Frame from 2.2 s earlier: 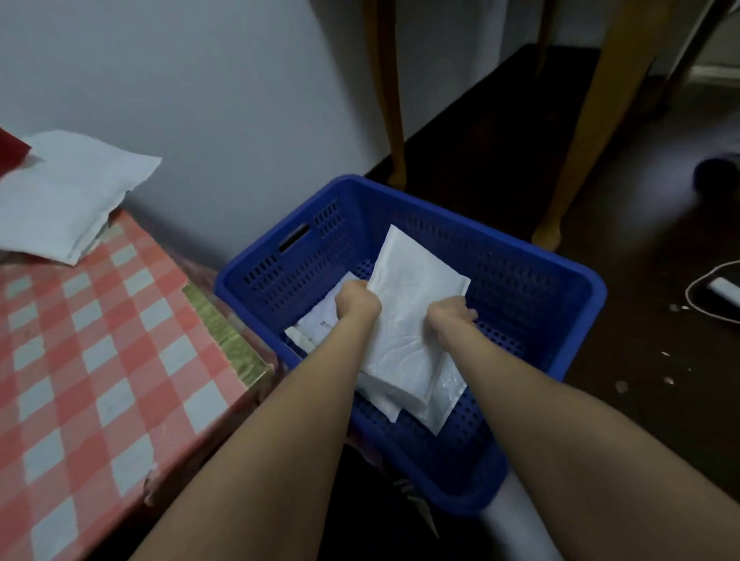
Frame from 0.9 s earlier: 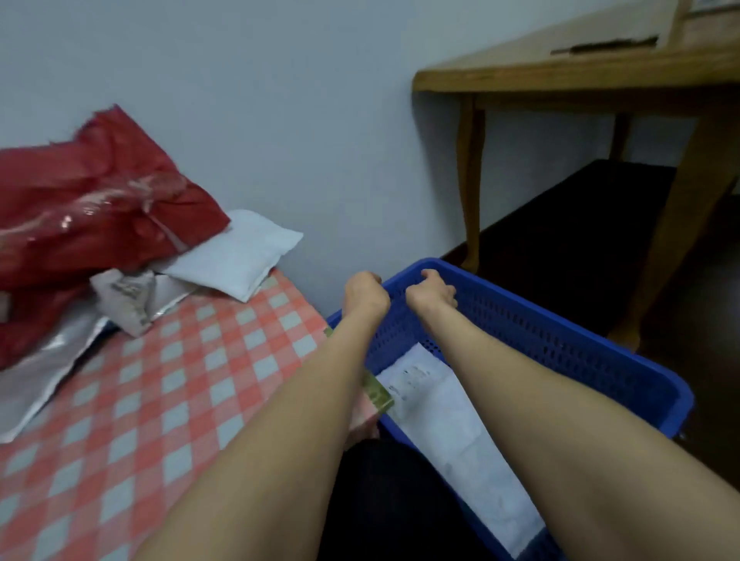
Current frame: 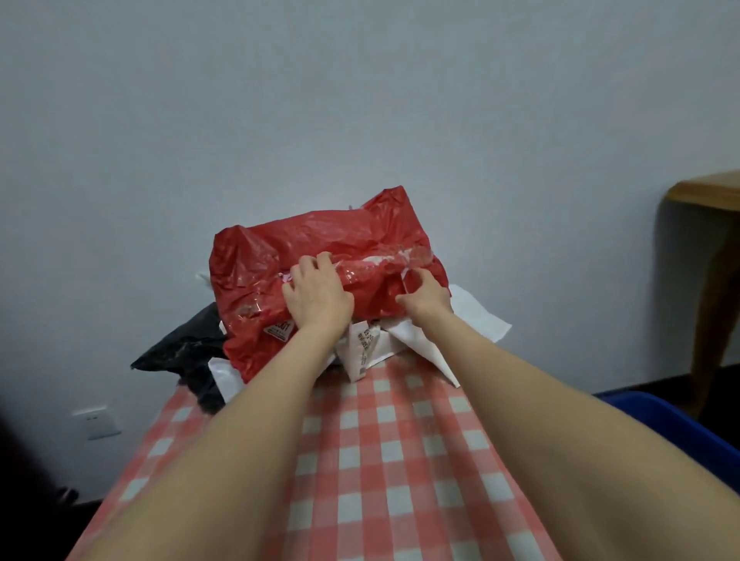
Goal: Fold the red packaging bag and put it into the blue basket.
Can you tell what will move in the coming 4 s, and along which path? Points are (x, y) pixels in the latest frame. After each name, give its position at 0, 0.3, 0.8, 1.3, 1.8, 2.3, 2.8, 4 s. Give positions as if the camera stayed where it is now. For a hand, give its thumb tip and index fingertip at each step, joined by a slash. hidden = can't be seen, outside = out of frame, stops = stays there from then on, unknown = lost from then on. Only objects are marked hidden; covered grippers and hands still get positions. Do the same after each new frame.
red plastic packaging bag: (330, 268) (331, 266) (324, 244) (397, 294) (438, 413) (447, 423) (442, 404) (428, 426)
left hand: (340, 289)/(323, 252) (326, 288)/(305, 261) (296, 230)/(298, 222) (355, 268)/(356, 266) (381, 418)/(403, 395) (452, 471)/(429, 464) (406, 530)/(403, 512) (419, 489)/(380, 431)
right hand: (398, 295)/(408, 265) (401, 274)/(397, 236) (391, 226)/(378, 221) (474, 248)/(461, 247) (518, 393)/(522, 381) (436, 439)/(481, 430) (541, 473)/(515, 456) (465, 458)/(471, 413)

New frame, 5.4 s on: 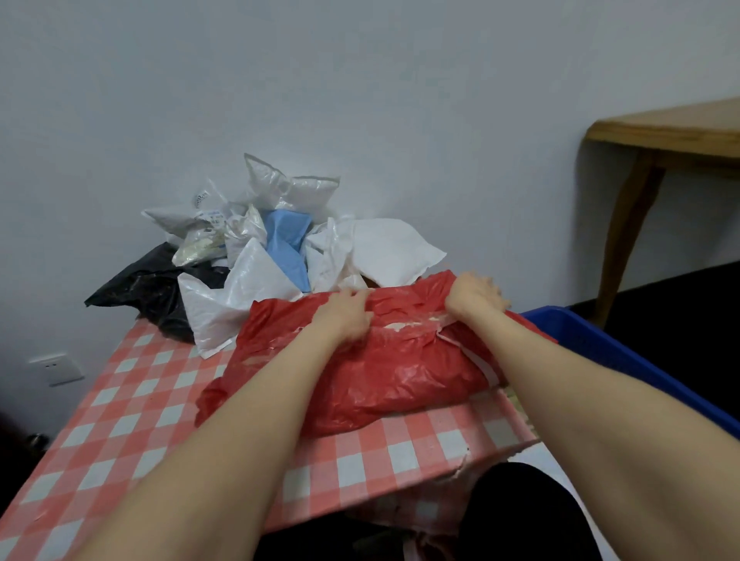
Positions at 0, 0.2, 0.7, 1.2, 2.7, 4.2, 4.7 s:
left hand: (372, 311)/(369, 289) (425, 321)/(409, 295) (420, 306)/(401, 283) (364, 312)/(353, 291) (319, 384)/(303, 351) (363, 318)/(352, 293) (358, 330)/(339, 310)
right hand: (461, 297)/(472, 284) (463, 305)/(473, 303) (424, 283)/(432, 272) (396, 297)/(410, 281) (356, 387)/(366, 343) (387, 311)/(406, 278) (370, 323)/(389, 297)

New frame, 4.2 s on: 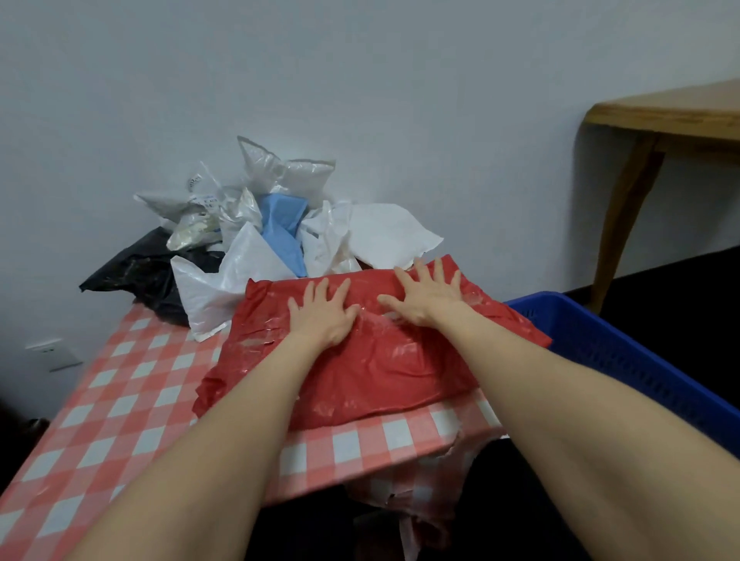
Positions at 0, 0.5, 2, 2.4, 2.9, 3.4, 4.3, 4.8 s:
red plastic packaging bag: (372, 341) (368, 343) (370, 343) (364, 342) (361, 345) (360, 350) (373, 354) (368, 351)
left hand: (356, 302)/(344, 278) (351, 315)/(332, 295) (294, 311)/(277, 298) (310, 346)/(283, 323) (291, 347)/(279, 332) (287, 339)/(261, 333) (382, 313)/(364, 294) (377, 327)/(357, 308)
right hand: (379, 295)/(398, 263) (363, 308)/(382, 281) (355, 302)/(371, 282) (361, 332)/(386, 300) (372, 344)/(391, 308) (403, 327)/(432, 298) (386, 301)/(412, 283) (438, 296)/(483, 288)

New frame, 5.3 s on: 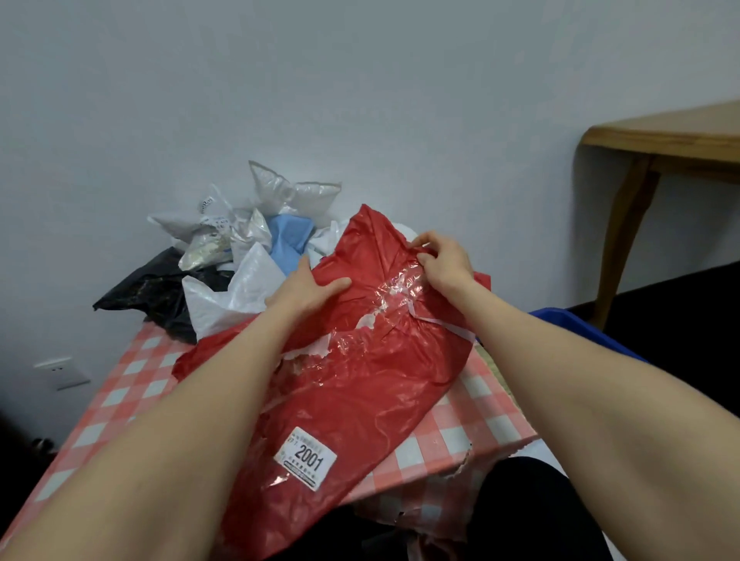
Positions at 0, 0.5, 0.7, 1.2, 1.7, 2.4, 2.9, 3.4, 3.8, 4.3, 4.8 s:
red plastic packaging bag: (353, 364) (377, 373) (404, 395) (405, 414) (404, 411) (385, 336) (391, 348) (395, 351) (400, 363) (401, 357) (482, 341)
left hand: (349, 279)/(310, 262) (318, 275)/(325, 292) (328, 306)/(327, 313) (390, 324)/(372, 301) (375, 325)/(362, 312) (306, 289)/(288, 279) (370, 353)/(348, 328) (376, 348)/(357, 327) (399, 391)/(374, 359) (409, 377)/(378, 356) (506, 339)/(469, 341)
right hand: (420, 256)/(407, 247) (439, 280)/(448, 290) (466, 285)/(467, 289) (385, 319)/(397, 293) (388, 317)/(401, 301) (429, 271)/(430, 265) (391, 348)/(412, 317) (403, 343)/(422, 318) (403, 386)/(430, 352) (453, 342)/(474, 331) (550, 355)/(578, 371)

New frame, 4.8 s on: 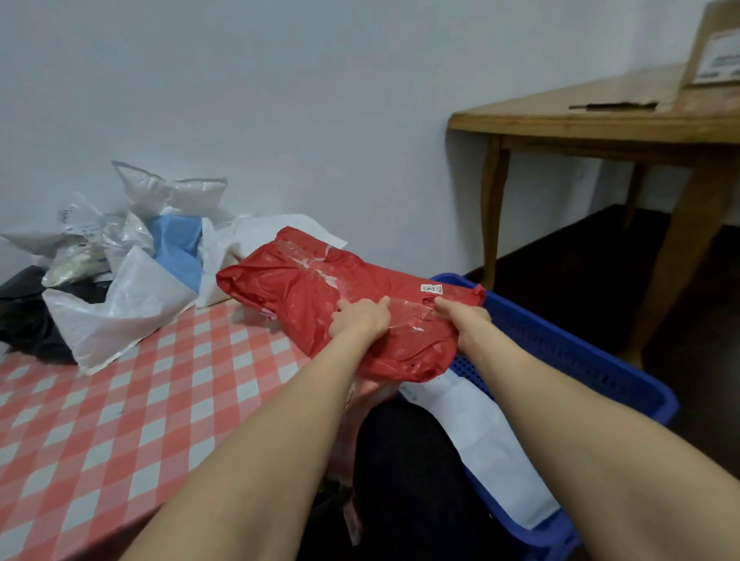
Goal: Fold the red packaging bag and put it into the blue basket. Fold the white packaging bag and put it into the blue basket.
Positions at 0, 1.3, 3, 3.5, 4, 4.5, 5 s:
red plastic packaging bag: (358, 301) (471, 305) (450, 393) (438, 386) stops
small glossy white mailer bag: (216, 266) (216, 266) (216, 266) (216, 266) (216, 266) (216, 266) (237, 264)
left hand: (381, 297)/(357, 306) (380, 236)/(380, 238) (408, 317)/(407, 315) (387, 280)/(389, 271) (279, 268)/(281, 255) (218, 252)/(186, 247) (202, 223)/(172, 224)
right hand: (420, 304)/(449, 315) (537, 340)/(534, 333) (494, 411)/(518, 429) (437, 297)/(460, 288) (323, 253)/(343, 242) (246, 274)/(248, 251) (260, 255)/(253, 260)

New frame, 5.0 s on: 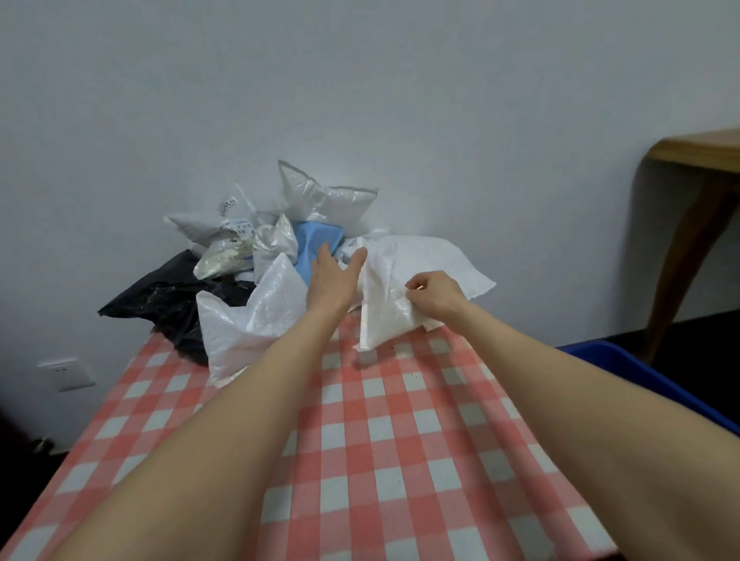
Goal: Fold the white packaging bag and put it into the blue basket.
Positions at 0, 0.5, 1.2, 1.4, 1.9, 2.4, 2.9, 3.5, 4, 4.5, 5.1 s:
small glossy white mailer bag: (387, 301) (438, 354) (452, 347) (444, 347) (432, 341) (437, 361) (429, 361) (426, 365) (442, 368) (415, 374) (425, 377)
left hand: (361, 247)/(325, 239) (412, 295)/(399, 316) (400, 320)/(398, 331) (402, 299)/(394, 313) (375, 302)/(374, 320) (390, 322)/(389, 311) (420, 356)/(419, 331) (420, 364)/(419, 339) (435, 372)/(410, 351) (425, 331)/(398, 336) (427, 327)/(398, 325)
right hand: (412, 292)/(402, 296) (456, 322)/(445, 327) (501, 312)/(481, 310) (488, 312)/(474, 316) (478, 318)/(489, 337) (485, 337)/(498, 323) (437, 359)/(439, 335) (431, 365)/(435, 345) (471, 355)/(490, 360) (439, 315)/(451, 326) (439, 320)/(448, 327)

